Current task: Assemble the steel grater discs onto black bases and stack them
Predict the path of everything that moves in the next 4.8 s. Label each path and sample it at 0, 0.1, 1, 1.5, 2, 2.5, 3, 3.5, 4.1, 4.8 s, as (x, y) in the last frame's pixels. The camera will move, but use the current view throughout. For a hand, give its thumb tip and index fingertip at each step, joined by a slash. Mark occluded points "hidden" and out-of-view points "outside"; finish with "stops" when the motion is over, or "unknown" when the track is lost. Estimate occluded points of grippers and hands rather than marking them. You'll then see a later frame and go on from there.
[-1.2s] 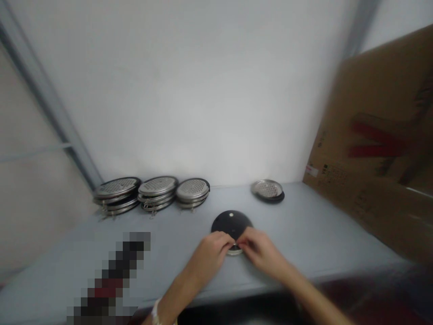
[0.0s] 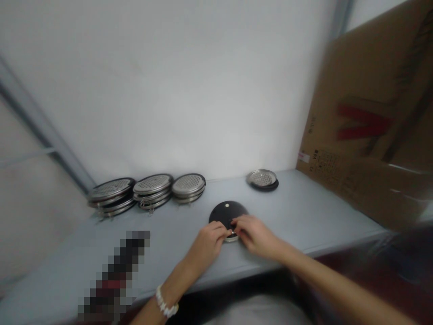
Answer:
assembled steel grater with black base: (229, 219) (229, 219) (229, 219) (231, 215) (195, 188) (155, 181) stops
round black base: (267, 183) (267, 183) (267, 183) (267, 183) (267, 183) (267, 183) (265, 184) (248, 214) (245, 211) (263, 203)
rimmed perforated steel lid: (261, 178) (261, 178) (261, 178) (261, 178) (261, 178) (261, 178) (260, 178) (238, 211) (223, 216) (220, 227)
flat steel grater disc: (262, 179) (262, 179) (262, 179) (262, 179) (262, 179) (262, 179) (261, 179) (237, 213) (223, 217) (219, 229)
left hand: (227, 235)/(233, 241) (227, 235)/(232, 241) (236, 236)/(241, 234) (230, 234)/(232, 227) (186, 189)/(183, 192) (152, 187)/(139, 188) (156, 194)/(140, 193) (215, 222)/(219, 214) (218, 226)/(214, 229) (219, 246)/(217, 225)
right hand: (242, 234)/(236, 239) (242, 235)/(236, 239) (247, 231)/(245, 236) (238, 231)/(231, 234) (235, 230)/(229, 234) (249, 221)/(243, 221) (262, 195)/(261, 186) (254, 214)/(255, 214) (257, 212)/(255, 209) (239, 218)/(237, 209)

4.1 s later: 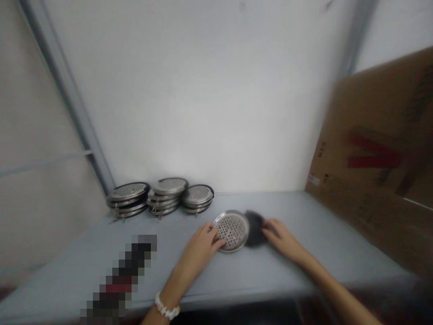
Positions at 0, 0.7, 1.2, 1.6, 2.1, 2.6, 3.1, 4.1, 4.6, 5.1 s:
round black base: (252, 228) (273, 223) stops
rimmed perforated steel lid: (231, 231) (226, 241) (233, 243) (239, 234) (249, 224) (260, 220) (259, 220) (260, 220) (259, 221) (259, 215)
flat steel grater disc: (231, 232) (226, 243) (229, 238) (200, 226) (193, 231) (219, 240) (233, 249) stops
left hand: (223, 241)/(220, 243) (223, 262)/(222, 239) (223, 252)/(226, 228) (197, 228)/(196, 214) (187, 231)/(187, 221) (218, 236)/(217, 223) (221, 250)/(226, 236) (224, 253)/(226, 237) (221, 254)/(225, 238) (222, 281)/(227, 239)
right hand: (264, 231)/(262, 228) (246, 235)/(244, 225) (251, 233)/(245, 228) (259, 229)/(253, 226) (266, 221)/(262, 218) (277, 221)/(272, 216) stops

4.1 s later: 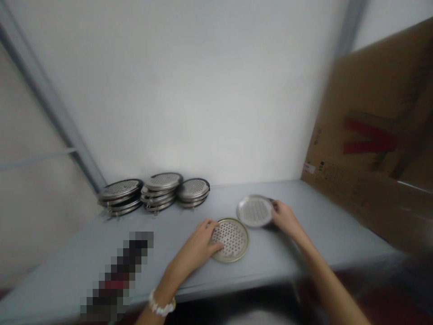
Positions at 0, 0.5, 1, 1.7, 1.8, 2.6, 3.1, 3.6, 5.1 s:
rimmed perforated steel lid: (256, 210) (256, 211) (255, 206) (245, 208) (242, 210) (244, 201) (236, 207) (220, 236) (222, 241)
flat steel grater disc: (229, 240) (228, 242) (227, 241) (214, 238) (215, 239) (216, 241) (223, 243) hidden hidden
round gold metal tray: (229, 240) (228, 242) (226, 241) (213, 238) (213, 239) (215, 241) (221, 243) (220, 253) hidden
left hand: (222, 244)/(223, 229) (219, 246)/(222, 229) (220, 271)/(224, 231) (210, 265)/(212, 238) (211, 265)/(213, 240) (216, 254)/(219, 236) (217, 240)/(220, 228) (214, 242)/(214, 227) (212, 266)/(218, 230)
right hand: (272, 210)/(268, 206) (273, 210)/(268, 205) (272, 208)/(268, 202) (263, 210)/(258, 204) (260, 210)/(256, 205) (259, 209)/(256, 199) (255, 212)/(249, 210) (246, 237)/(236, 233) (230, 272)/(227, 225)

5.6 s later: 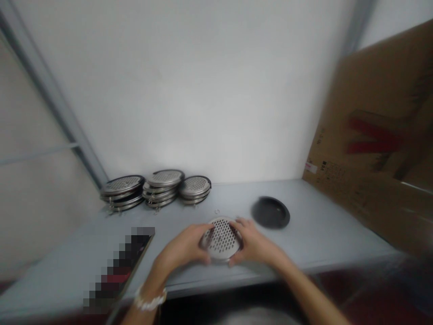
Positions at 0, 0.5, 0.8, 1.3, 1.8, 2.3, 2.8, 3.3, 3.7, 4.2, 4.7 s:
round black base: (271, 212) (271, 212) (271, 212) (271, 212) (269, 212) (258, 231) (240, 240) (240, 241) (240, 240) (235, 239) (243, 229)
rimmed perforated steel lid: (222, 238) (221, 239) (221, 239) (221, 241) (221, 239) (223, 239) (228, 243) (228, 243) (228, 243) (231, 239) (234, 230)
left hand: (208, 261)/(216, 226) (208, 264)/(215, 225) (209, 267)/(216, 227) (210, 267)/(217, 228) (211, 267)/(215, 222) (220, 274)/(221, 222) (218, 272)/(222, 222) (219, 274)/(221, 225) (217, 275)/(222, 224) (226, 268)/(228, 222) (237, 246)/(237, 217)

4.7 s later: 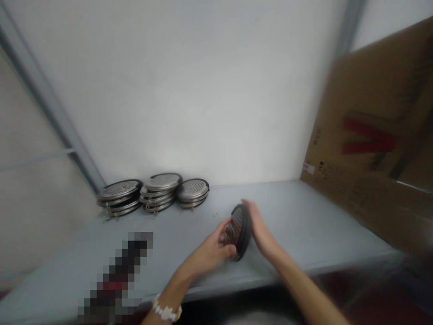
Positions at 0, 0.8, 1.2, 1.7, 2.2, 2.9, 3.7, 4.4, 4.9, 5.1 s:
round black base: (241, 232) (218, 238) (219, 238) (222, 241) stops
small metal ring: (215, 215) (215, 215) (215, 215) (215, 215) (215, 214) (208, 219) (199, 225) (196, 235) (202, 225) (219, 228)
small metal clip: (239, 221) (239, 221) (239, 221) (239, 221) (255, 222) (251, 228) (249, 231) (250, 232) (248, 220) (231, 221)
left hand: (235, 250)/(236, 219) (212, 229)/(208, 220) (210, 231)/(208, 223) (213, 237)/(216, 223) (211, 216)/(217, 213) unknown
right hand: (251, 203)/(241, 202) (239, 229)/(234, 216) (243, 225)/(243, 220) (245, 228)/(236, 224) (261, 224)/(255, 228) (252, 230)/(253, 233) (252, 234)/(252, 239) (253, 233)/(255, 241) (248, 223)/(248, 226) (231, 227)/(233, 227)

